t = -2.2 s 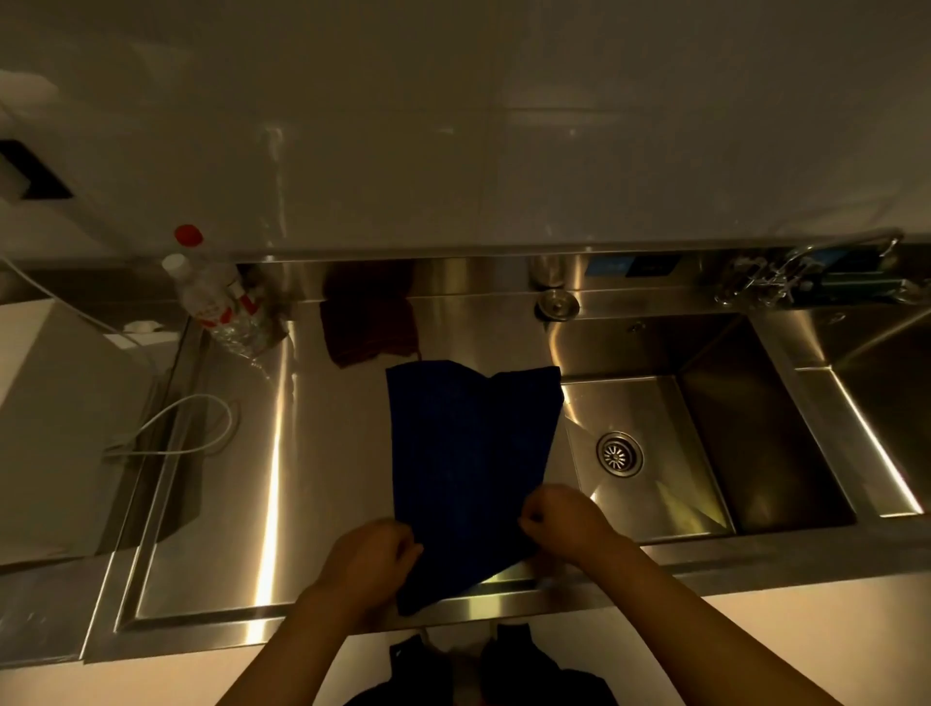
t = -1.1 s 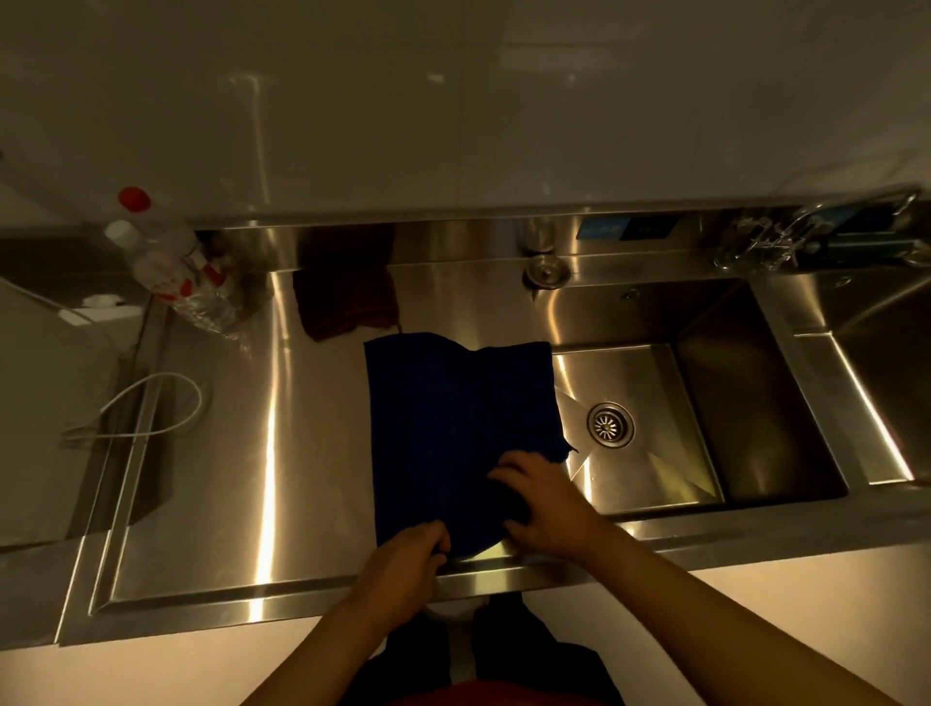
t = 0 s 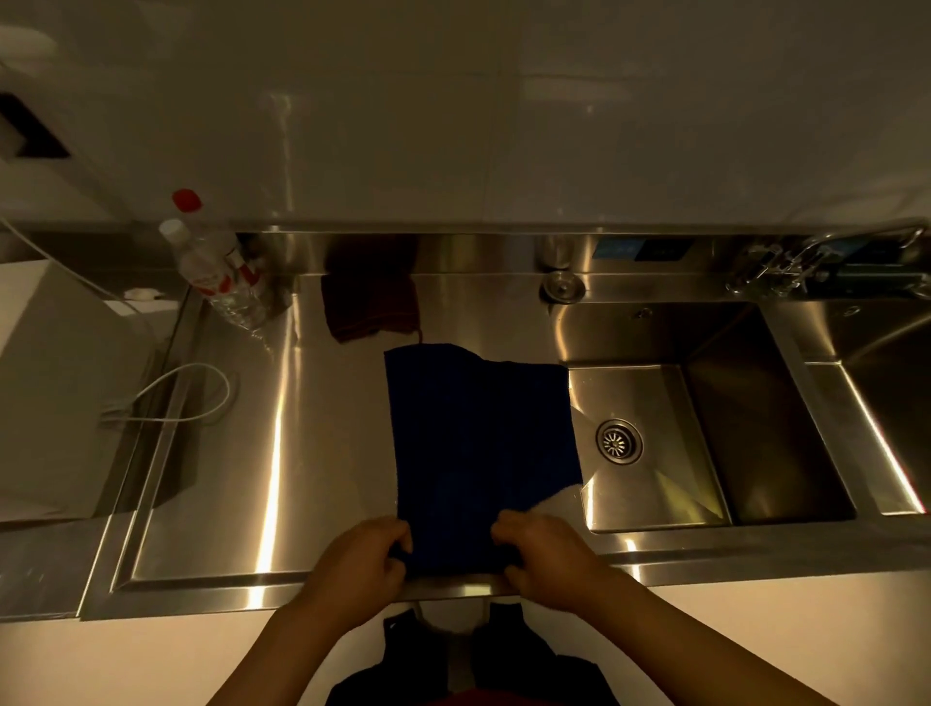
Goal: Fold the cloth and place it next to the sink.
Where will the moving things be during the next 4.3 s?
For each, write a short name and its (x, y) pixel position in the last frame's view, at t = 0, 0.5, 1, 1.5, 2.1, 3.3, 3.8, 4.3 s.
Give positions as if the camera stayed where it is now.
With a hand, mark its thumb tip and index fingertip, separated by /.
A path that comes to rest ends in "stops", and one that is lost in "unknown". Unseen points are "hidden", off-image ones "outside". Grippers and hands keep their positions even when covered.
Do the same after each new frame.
blue cloth: (477, 451) (465, 484) (465, 467) (470, 465) (475, 460) (477, 464) stops
left hand: (393, 563)/(408, 562) (389, 533)/(403, 526) (382, 410)/(398, 408) (393, 427)/(406, 415) (418, 515)/(419, 490) (517, 520)/(522, 500) (594, 527)/(583, 509) (585, 510)/(575, 509)
right hand: (511, 567)/(500, 551) (508, 531)/(508, 521) (514, 431)/(508, 424) (537, 411)/(530, 410) (543, 509)/(573, 474) (596, 519)/(582, 496) (599, 506)/(586, 503) (569, 412)/(572, 418)

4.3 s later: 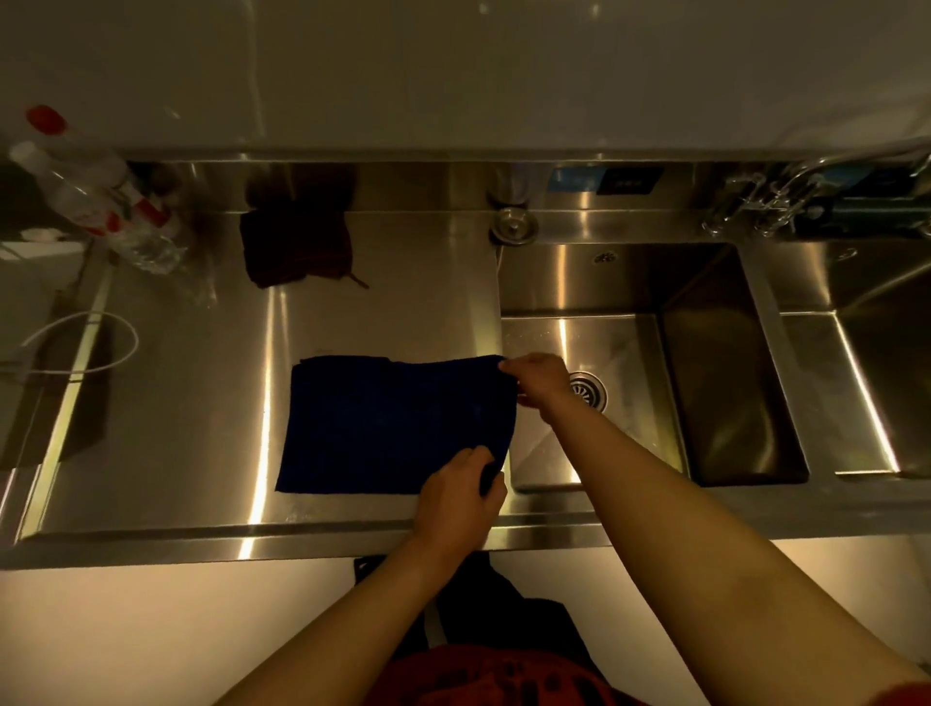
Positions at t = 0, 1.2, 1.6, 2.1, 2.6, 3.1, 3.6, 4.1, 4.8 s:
blue cloth: (396, 422) (302, 434) (296, 434) (306, 427) (328, 423) (330, 426) (323, 437) (341, 427) (334, 398)
left hand: (501, 471)/(492, 469) (267, 475)/(273, 481) (240, 475)/(243, 470) (285, 483)/(292, 468) (312, 503)/(314, 474) (300, 521)/(313, 487) (288, 461)/(302, 439) (308, 427)/(307, 394) (301, 401)/(297, 391)
right hand: (499, 366)/(505, 372) (305, 351)/(312, 349) (298, 378)/(299, 370) (368, 434)/(358, 422) (370, 502)/(366, 482) (363, 498)/(368, 490) (377, 439)/(372, 427) (381, 417)/(393, 387) (377, 391)/(384, 371)

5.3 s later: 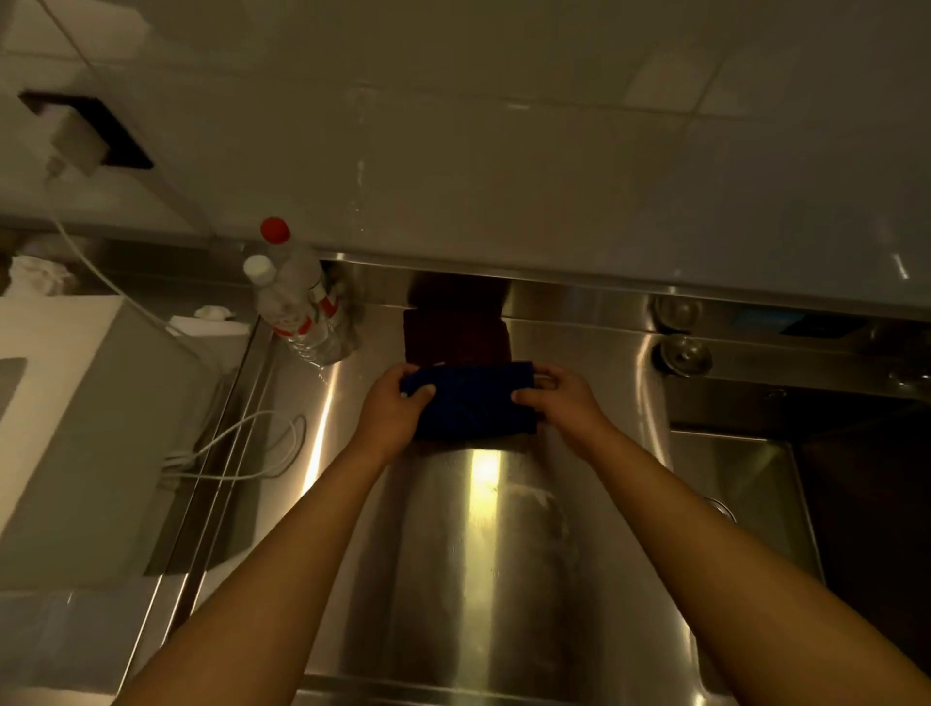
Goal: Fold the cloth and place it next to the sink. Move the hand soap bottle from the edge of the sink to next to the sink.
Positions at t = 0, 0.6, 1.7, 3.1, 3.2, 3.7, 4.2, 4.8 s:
blue cloth: (473, 400) (458, 339) (451, 342) (419, 317) stops
left hand: (430, 385)/(424, 375) (412, 313)/(402, 299) (397, 367)/(399, 324) (923, 344)/outside outside unknown
right hand: (515, 397)/(519, 369) (491, 322)/(507, 308) (480, 340)/(494, 336) outside unknown

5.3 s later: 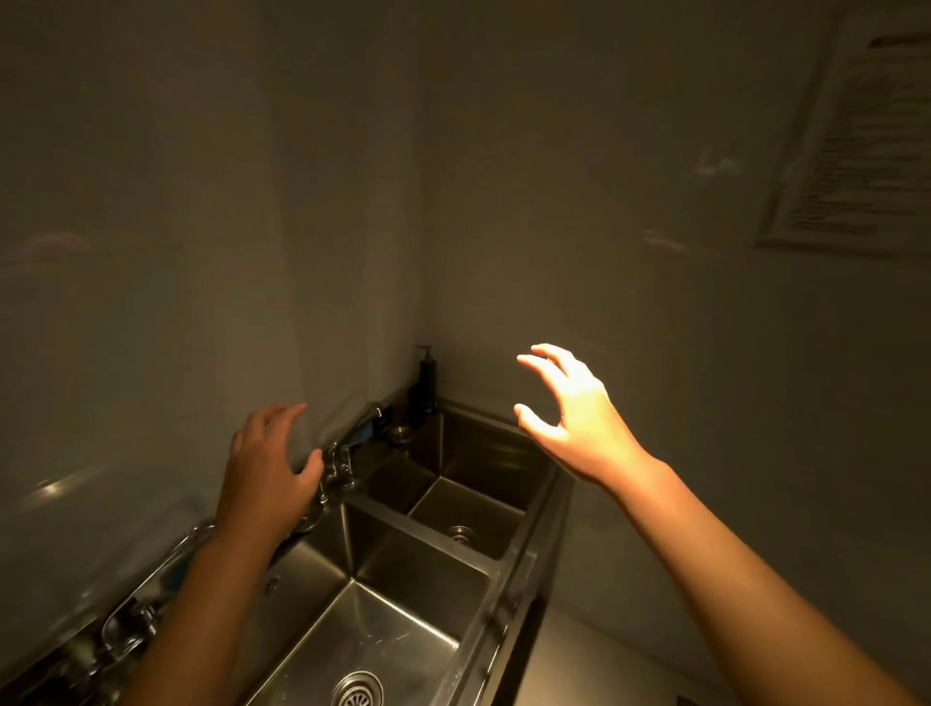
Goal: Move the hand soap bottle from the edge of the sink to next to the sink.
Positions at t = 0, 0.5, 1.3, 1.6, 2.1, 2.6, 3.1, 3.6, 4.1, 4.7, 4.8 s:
green pump soap bottle: (241, 563) (241, 563) (241, 563) (241, 563) (238, 566) (233, 585) (235, 591) (244, 581) (271, 564) (298, 517) (305, 506)
left hand: (316, 457)/(305, 408) (257, 461)/(237, 424) (236, 553)/(198, 533) (237, 567)/(201, 555) (240, 584)/(205, 581) (233, 596)/(204, 596) (234, 602)/(210, 599) (246, 603)/(221, 596) (262, 575)/(235, 583) (308, 485)/(285, 486) (320, 474)/(294, 476)
right hand: (519, 407)/(520, 361) (398, 374)/(389, 342) (309, 449)/(281, 427) (298, 487)/(268, 473) (278, 539)/(249, 521) (267, 554)/(242, 537) (270, 558)/(251, 543) (280, 549)/(262, 537) (309, 544)/(287, 519) (337, 509)/(326, 480) (345, 502)/(334, 473)

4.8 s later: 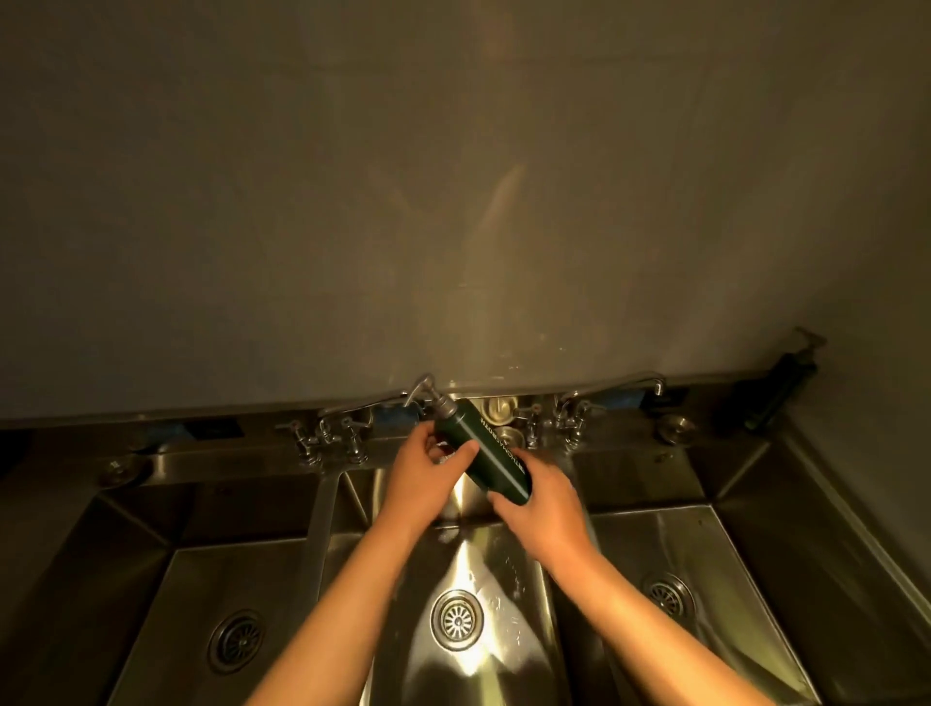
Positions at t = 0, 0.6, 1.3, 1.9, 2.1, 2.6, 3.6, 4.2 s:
green pump soap bottle: (482, 448) (517, 471) (431, 544) outside outside outside outside outside
left hand: (473, 446)/(454, 424) (538, 477)/(506, 434) (450, 549)/(410, 501) outside outside unknown
right hand: (488, 495)/(505, 449) (526, 513)/(546, 453) (426, 575)/(438, 516) outside outside outside outside outside

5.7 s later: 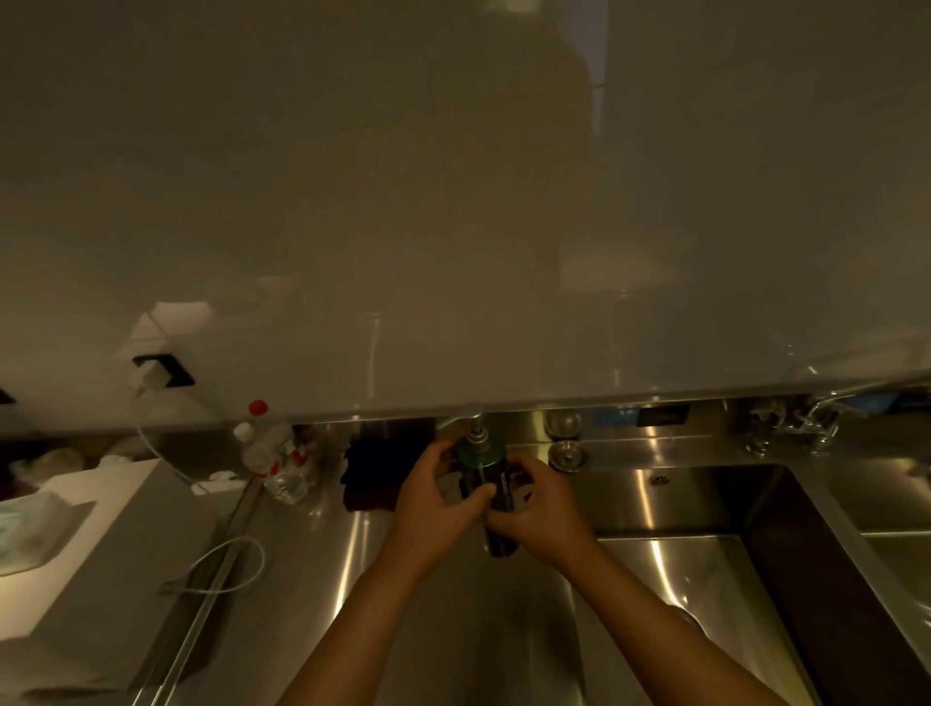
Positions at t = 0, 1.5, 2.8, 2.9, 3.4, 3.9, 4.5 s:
green pump soap bottle: (489, 488) (431, 420) (400, 413) (400, 413) (400, 413) hidden hidden
left hand: (491, 488)/(467, 438) (428, 424)/(423, 397) (372, 398)/(353, 352) (377, 393)/(357, 342) (491, 356)/(467, 266) outside unknown
right hand: (481, 511)/(494, 469) (426, 439)/(432, 413) (444, 427)/(476, 377) (451, 407)/(479, 354) (618, 363)/(703, 269) unknown

